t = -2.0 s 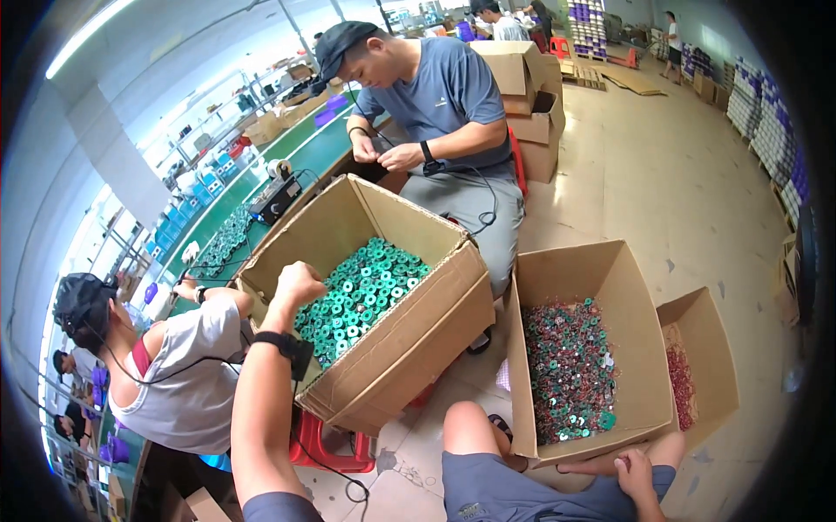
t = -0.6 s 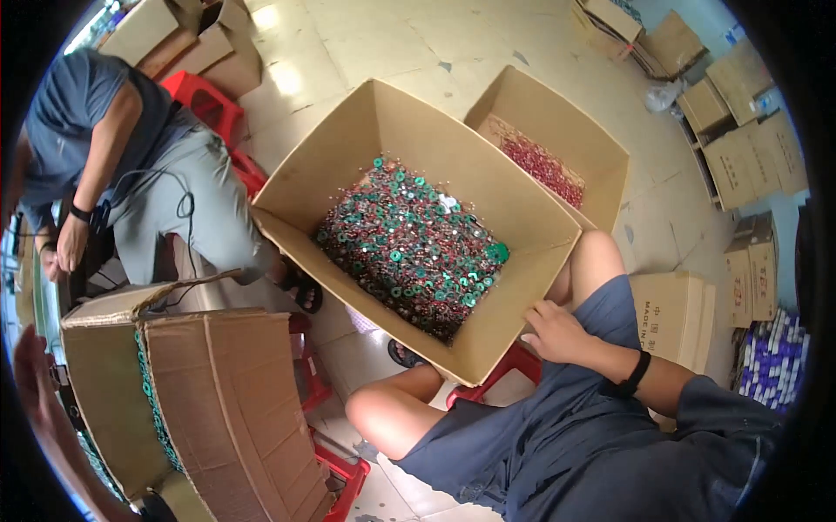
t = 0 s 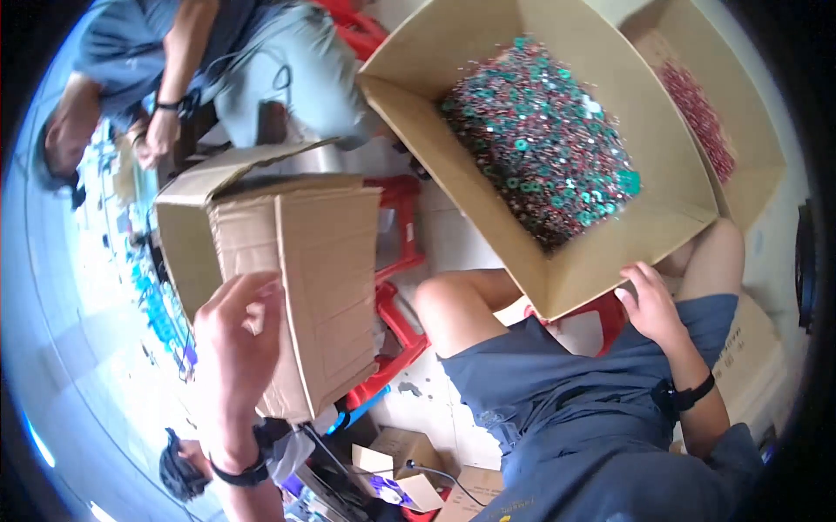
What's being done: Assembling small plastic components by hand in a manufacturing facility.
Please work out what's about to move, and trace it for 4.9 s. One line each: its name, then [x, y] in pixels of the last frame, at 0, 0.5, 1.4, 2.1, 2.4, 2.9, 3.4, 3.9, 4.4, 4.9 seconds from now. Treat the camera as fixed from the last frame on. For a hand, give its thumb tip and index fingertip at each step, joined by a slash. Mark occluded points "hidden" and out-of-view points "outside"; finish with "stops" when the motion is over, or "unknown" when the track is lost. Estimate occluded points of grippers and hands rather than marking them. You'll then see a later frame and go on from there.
round green component: hidden hidden hidden [560, 355] [577, 382] [584, 398] [586, 408] [587, 411] [580, 408] [573, 407]
left hand: [275, 299]/[275, 285] [279, 457]/[274, 450] [533, 222]/[530, 225] [579, 350]/[574, 342] [563, 369]/[586, 359] [571, 391]/[586, 373] [573, 406]/[588, 385] [574, 406]/[588, 384] [564, 407]/[580, 385] [559, 403]/[575, 383]
right hand: [623, 291]/[627, 275] [616, 303]/[619, 281] [671, 365]/[677, 347] [595, 311]/[582, 323] [595, 397]/[596, 389] [597, 415]/[604, 408] [597, 423]/[606, 422] [592, 427]/[602, 423] [589, 424]/[596, 421] [582, 422]/[588, 418]

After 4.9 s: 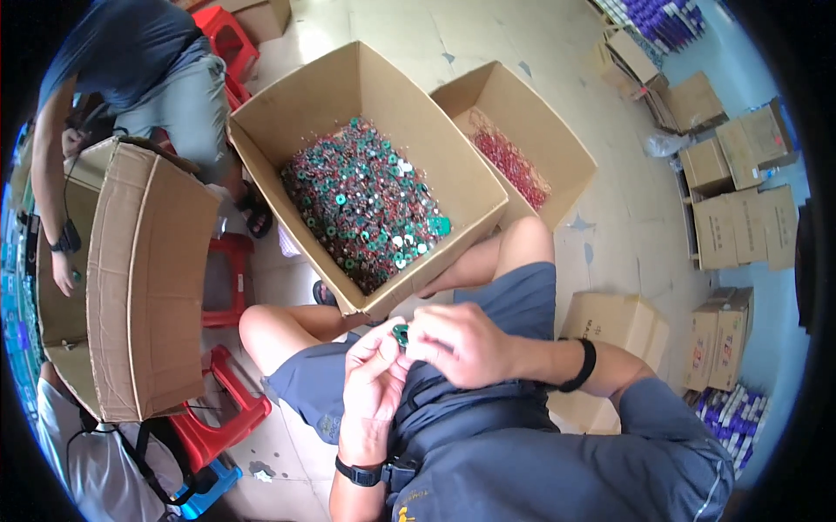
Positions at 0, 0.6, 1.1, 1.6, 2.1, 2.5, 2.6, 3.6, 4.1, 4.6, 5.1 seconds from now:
round green component: [401, 335] [397, 331] [399, 335] [387, 331] [395, 333] [402, 338] [406, 344] [366, 347] hidden hidden hidden
left hand: [386, 339]/[397, 318] [386, 337]/[395, 317] [385, 337]/[395, 318] [383, 342]/[374, 310] [393, 344]/[382, 315] [411, 356]/[392, 325] [412, 359]/[393, 328] [352, 348]/[357, 333] unknown
right hand: [415, 342]/[420, 338] [413, 343]/[418, 339] [410, 334]/[416, 329] [411, 330]/[418, 331] [418, 327]/[424, 324] [417, 333]/[426, 328] [420, 329]/[429, 327] [507, 175]/[523, 157] [437, 277]/[441, 264] [415, 291]/[416, 278] [400, 297]/[402, 290]

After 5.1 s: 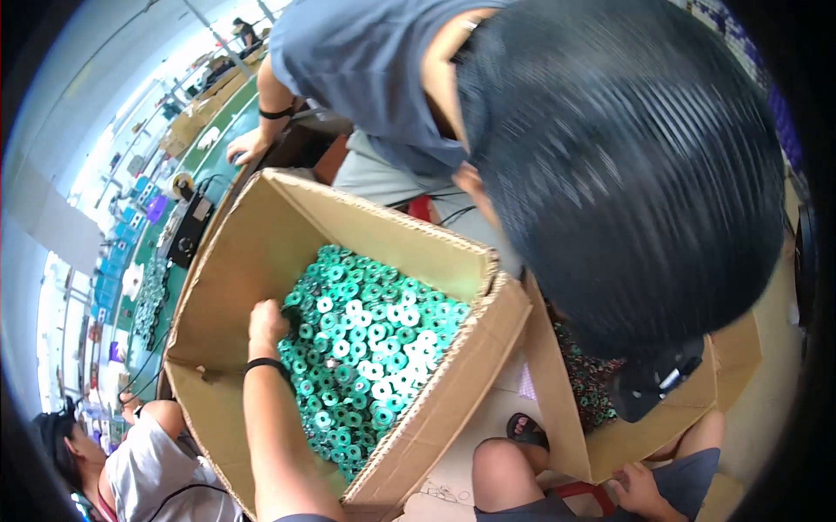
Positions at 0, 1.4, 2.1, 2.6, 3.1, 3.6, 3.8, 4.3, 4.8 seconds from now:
round green component with red wire: hidden hidden [652, 368] [680, 457] [681, 481] [683, 486] [686, 488] [688, 489] [677, 485]
left hand: [292, 313]/[287, 307] [566, 373]/[556, 359] [659, 378]/[654, 362] [676, 468]/[684, 445] [677, 483]/[682, 466] [680, 491]/[687, 477] [680, 494]/[693, 478] [682, 493]/[694, 477] [677, 494]/[681, 481]
right hand: [618, 483]/[620, 476] [627, 466]/[628, 466] [658, 424]/[656, 414] [679, 467]/[682, 450] [699, 469]/[698, 467] [692, 478]/[692, 468] [697, 477]/[696, 473] [701, 480]/[701, 480] [683, 475]/[685, 472]

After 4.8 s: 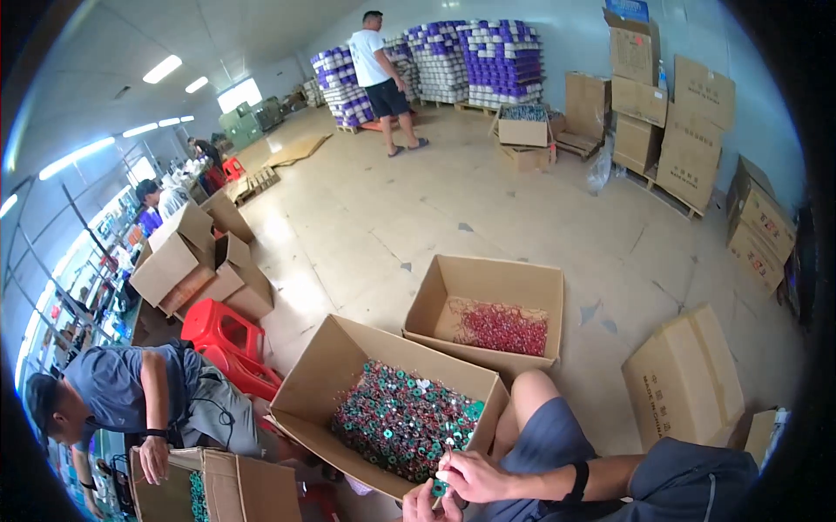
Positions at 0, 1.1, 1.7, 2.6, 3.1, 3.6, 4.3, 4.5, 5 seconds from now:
round green component with red wire: [439, 487] [428, 492] [442, 477] [435, 480] [426, 499] [420, 499] [414, 491] [413, 492] [422, 477]
left hand: [449, 491]/[431, 484] [440, 489]/[423, 484] [445, 483]/[430, 476] [437, 486]/[418, 481] [428, 500]/[410, 496] [431, 500]/[416, 496] [424, 493]/[410, 490] [423, 491]/[408, 489] [431, 475]/[416, 474]
right hand: [441, 476]/[444, 472] [428, 476]/[432, 474] [443, 469]/[447, 469] [435, 465]/[441, 464] [429, 483]/[433, 481] [420, 485]/[423, 481] [416, 481]/[416, 479] [416, 483]/[416, 480] [419, 464]/[423, 461]

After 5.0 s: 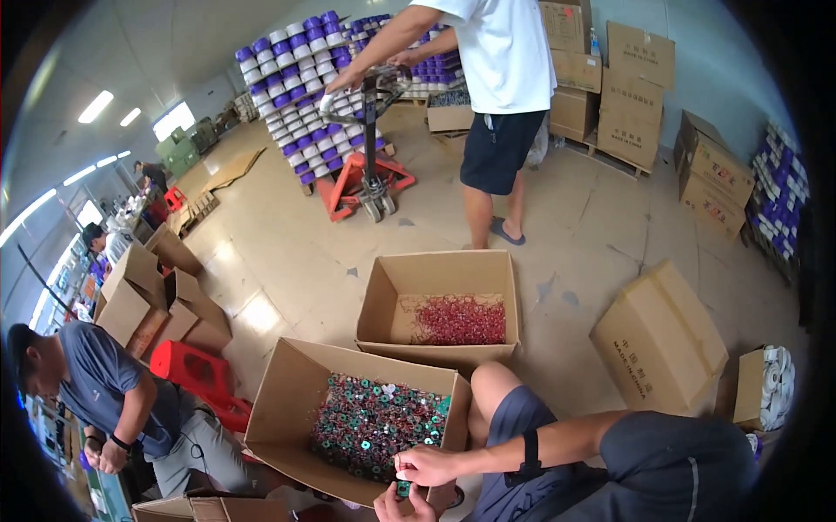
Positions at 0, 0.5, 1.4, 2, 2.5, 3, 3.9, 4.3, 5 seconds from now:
small cardboard box of red wires: [441, 307] [441, 307] [441, 307] [421, 317] [361, 284] [290, 253] [254, 318] [246, 310] [234, 311]
round green component with red wire: [402, 488] [408, 486] [406, 478] [404, 503] [412, 496] [406, 490] [364, 483] [350, 479] [340, 469]
left hand: [410, 485]/[395, 486] [417, 483]/[401, 483] [415, 473]/[404, 475] [414, 496]/[407, 497] [424, 490]/[410, 492] [415, 490]/[405, 489] [370, 483]/[366, 480] [356, 477]/[353, 475] [343, 467]/[338, 466]
right hand: [397, 475]/[401, 472] [409, 472]/[409, 471] [452, 360]/[458, 351] [499, 346]/[494, 345] [445, 268]/[441, 267] [339, 293]/[334, 285] [261, 345]/[262, 365] [264, 349]/[267, 369] [217, 358]/[226, 365]

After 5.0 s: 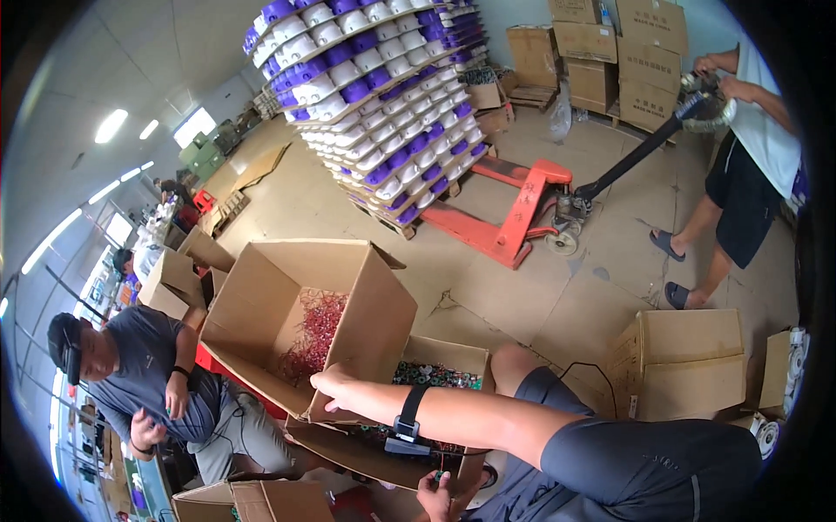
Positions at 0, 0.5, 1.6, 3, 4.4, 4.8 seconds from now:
small cardboard box of red wires: [311, 326] [284, 313] [242, 280] [200, 247] [218, 208] [236, 224]
round green component with red wire: [439, 476] hidden hidden [266, 353] [227, 316] [223, 312]
left hand: [443, 474]/[435, 473] [420, 456]/[412, 456] [353, 399]/[355, 408] [270, 348]/[266, 355] [229, 312]/[227, 317] [225, 308]/[223, 313]
right hand: [310, 386]/[316, 390] [286, 366]/[299, 368] [241, 323]/[262, 330] [202, 258]/[201, 259] [216, 202]/[218, 205] [243, 226]/[244, 226]

